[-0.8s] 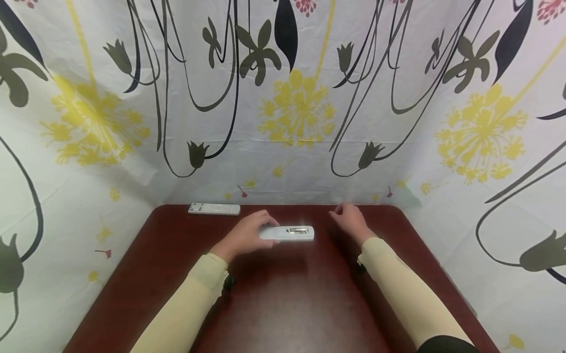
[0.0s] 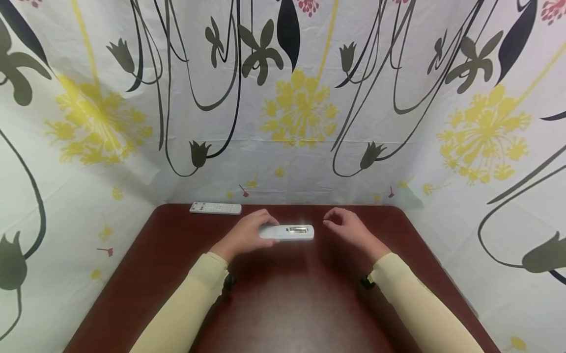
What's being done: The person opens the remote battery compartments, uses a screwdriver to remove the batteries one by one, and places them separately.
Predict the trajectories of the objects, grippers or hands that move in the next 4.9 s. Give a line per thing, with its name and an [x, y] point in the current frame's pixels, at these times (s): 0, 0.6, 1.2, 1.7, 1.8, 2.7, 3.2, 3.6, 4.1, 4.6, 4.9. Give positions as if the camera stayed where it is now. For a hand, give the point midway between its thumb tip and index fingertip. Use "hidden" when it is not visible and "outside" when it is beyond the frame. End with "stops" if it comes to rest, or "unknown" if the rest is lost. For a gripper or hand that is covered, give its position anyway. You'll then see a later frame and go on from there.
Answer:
right hand: [329, 222] [316, 228] [302, 237] [301, 237] [301, 237] [301, 227] [300, 228] [300, 231] stops

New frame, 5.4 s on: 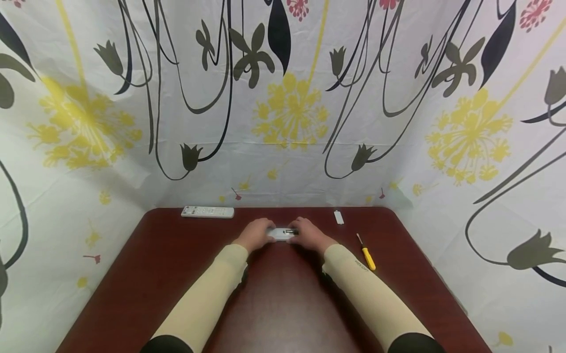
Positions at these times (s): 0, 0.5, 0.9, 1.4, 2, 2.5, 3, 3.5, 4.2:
right hand: [293, 235] [297, 234] [309, 235] [325, 231] [342, 234] [361, 240] [369, 239] [369, 244] [367, 252]

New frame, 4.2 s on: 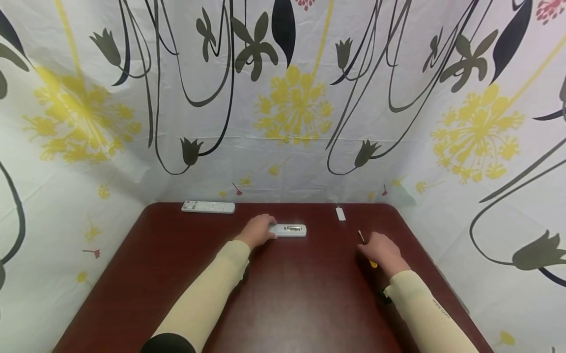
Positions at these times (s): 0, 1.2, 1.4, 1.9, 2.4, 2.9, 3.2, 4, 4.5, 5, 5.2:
yellow-handled screwdriver: [367, 249] [367, 247] [367, 247] [366, 247] [366, 244] [365, 241] [361, 239] [341, 233] [326, 230] [318, 227] [317, 224]
right hand: [369, 250] [371, 246] [370, 245] [367, 246] [367, 240] [366, 238] [362, 237] [340, 233] [323, 229] [316, 229] [317, 232]

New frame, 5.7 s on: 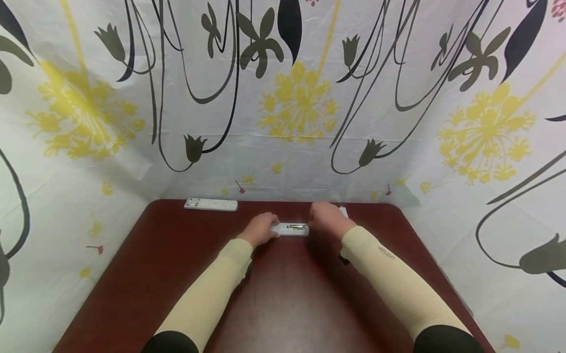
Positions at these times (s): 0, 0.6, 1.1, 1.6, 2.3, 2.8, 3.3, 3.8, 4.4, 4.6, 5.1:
yellow-handled screwdriver: [317, 218] [309, 212] [314, 215] [318, 218] [311, 206] [316, 213] [317, 215] stops
small black and gold battery: [297, 226] [297, 226] [297, 226] [297, 226] [295, 209] [297, 201] stops
right hand: [320, 224] [312, 218] [320, 219] [322, 225] [317, 210] [315, 215] [317, 217] [321, 225] stops

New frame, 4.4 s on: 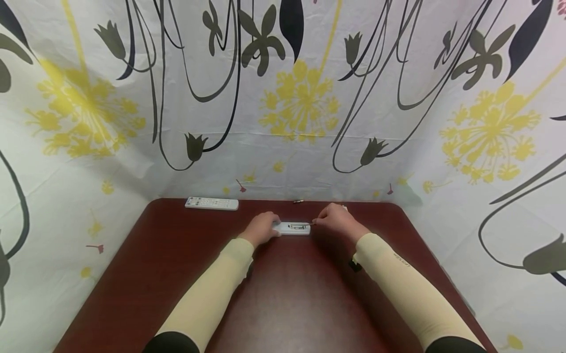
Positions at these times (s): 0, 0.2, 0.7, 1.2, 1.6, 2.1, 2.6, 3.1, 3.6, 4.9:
yellow-handled screwdriver: [321, 220] [321, 220] [320, 218] [313, 215] [309, 215] [313, 216] [319, 218] [319, 217] [312, 206] [314, 213]
small black and gold battery: [298, 227] [298, 227] [298, 227] [298, 227] [298, 227] [298, 227] [298, 227] [298, 226] [290, 202] [289, 202]
right hand: [323, 227] [325, 230] [325, 226] [315, 220] [311, 219] [316, 219] [323, 225] [322, 219] [316, 211] [316, 216]

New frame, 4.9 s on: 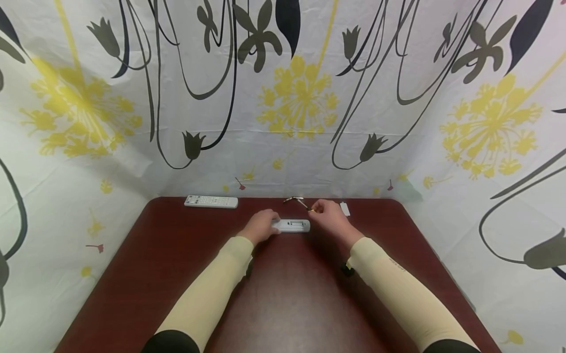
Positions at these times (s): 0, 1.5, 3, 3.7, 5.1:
yellow-handled screwdriver: [313, 211] [327, 220] [351, 224] [357, 227] [356, 234]
right hand: [315, 214] [330, 220] [355, 223] [361, 225] [359, 231]

